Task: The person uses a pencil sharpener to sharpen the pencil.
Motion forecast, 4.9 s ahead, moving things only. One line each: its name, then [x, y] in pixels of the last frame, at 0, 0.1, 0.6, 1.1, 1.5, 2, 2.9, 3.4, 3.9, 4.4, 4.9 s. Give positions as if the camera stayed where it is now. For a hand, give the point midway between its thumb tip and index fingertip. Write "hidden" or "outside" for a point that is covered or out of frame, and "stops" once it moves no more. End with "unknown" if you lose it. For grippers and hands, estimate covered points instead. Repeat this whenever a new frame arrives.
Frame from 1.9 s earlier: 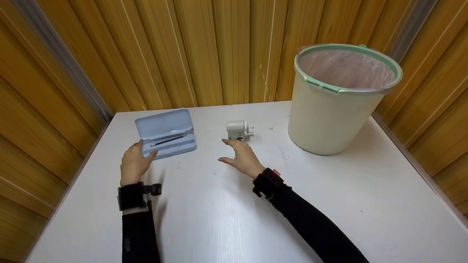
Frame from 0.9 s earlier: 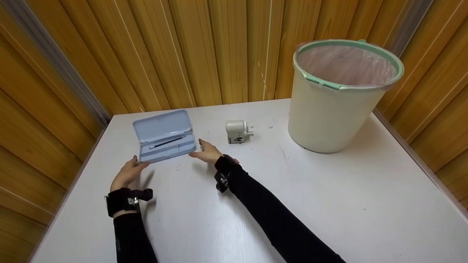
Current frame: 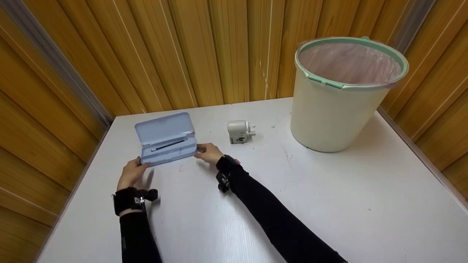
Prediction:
light blue pencil case: [167, 140] [167, 142] [170, 150] [175, 159] [182, 163] [196, 168] [219, 174] stops
black pencil: [169, 145] [169, 145] [169, 145] [169, 145] [169, 145] [169, 145] [169, 145] [169, 145] [169, 145] [216, 186] [214, 189]
left hand: [149, 163] [146, 164] [147, 173] [155, 187] [159, 191] [169, 193] [190, 193] [193, 178] [212, 180] stops
right hand: [199, 152] [201, 153] [205, 158] [213, 155] [219, 160] [234, 171] [257, 185] stops

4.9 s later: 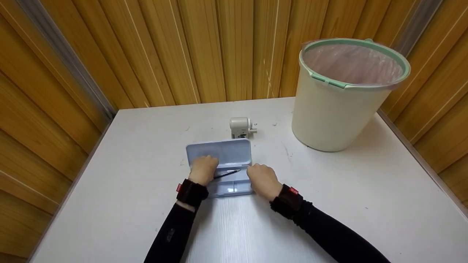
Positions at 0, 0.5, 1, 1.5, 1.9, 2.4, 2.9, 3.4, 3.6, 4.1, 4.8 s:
black pencil: [221, 175] [219, 171] [222, 171] [227, 171] [228, 170] [228, 170] [227, 169] [231, 170] [232, 171] [233, 172] [243, 170]
white hand-crank pencil sharpener: [241, 128] [241, 128] [241, 128] [241, 128] [240, 127] [243, 128] [256, 134] [275, 148] [281, 155] [287, 169] [288, 171]
right hand: [259, 180] [259, 181] [261, 150] [252, 123] [245, 125] [247, 127] [260, 134] [280, 147] [285, 153] [294, 169] [295, 171]

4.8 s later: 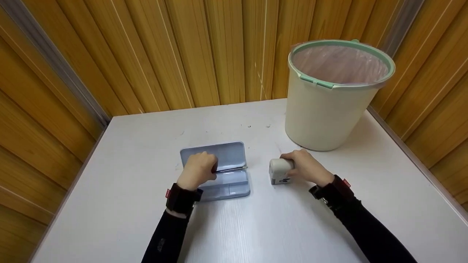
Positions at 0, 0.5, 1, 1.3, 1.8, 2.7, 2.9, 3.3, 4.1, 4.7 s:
black pencil: [224, 170] [237, 170] [246, 169] [250, 169] [254, 168] [259, 167] [263, 167] [263, 167] [258, 168] [258, 168]
left hand: [216, 176] [228, 176] [237, 174] [242, 173] [246, 170] [248, 168] [253, 169] [253, 167] [283, 167] [287, 171]
right hand: [288, 171] [288, 171] [287, 171] [287, 172] [288, 171] [287, 172] [286, 172] [286, 172] [288, 168] [302, 174]

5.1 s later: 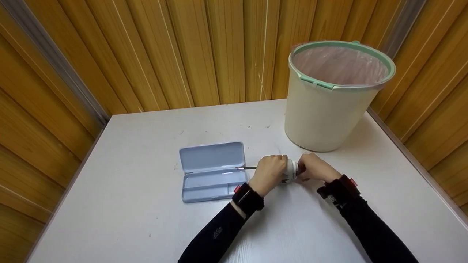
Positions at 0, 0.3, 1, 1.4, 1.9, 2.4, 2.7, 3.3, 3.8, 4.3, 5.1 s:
right hand: [303, 181] [305, 185] [307, 187] [307, 186] [307, 182] [306, 170] [304, 163] [301, 156] [299, 164] [301, 169] [302, 183]

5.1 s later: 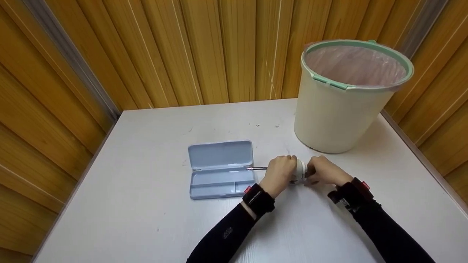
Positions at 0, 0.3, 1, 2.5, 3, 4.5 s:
right hand: [311, 184] [313, 189] [315, 190] [316, 180] [315, 174] [315, 164]

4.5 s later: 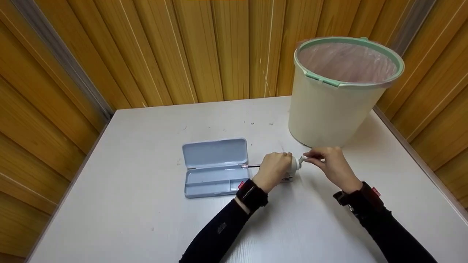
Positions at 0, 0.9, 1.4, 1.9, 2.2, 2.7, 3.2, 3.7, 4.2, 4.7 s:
right hand: [309, 161] [308, 159] [306, 154] [303, 153] [303, 153] [303, 154] [302, 155] [301, 161] [304, 167] [304, 174]

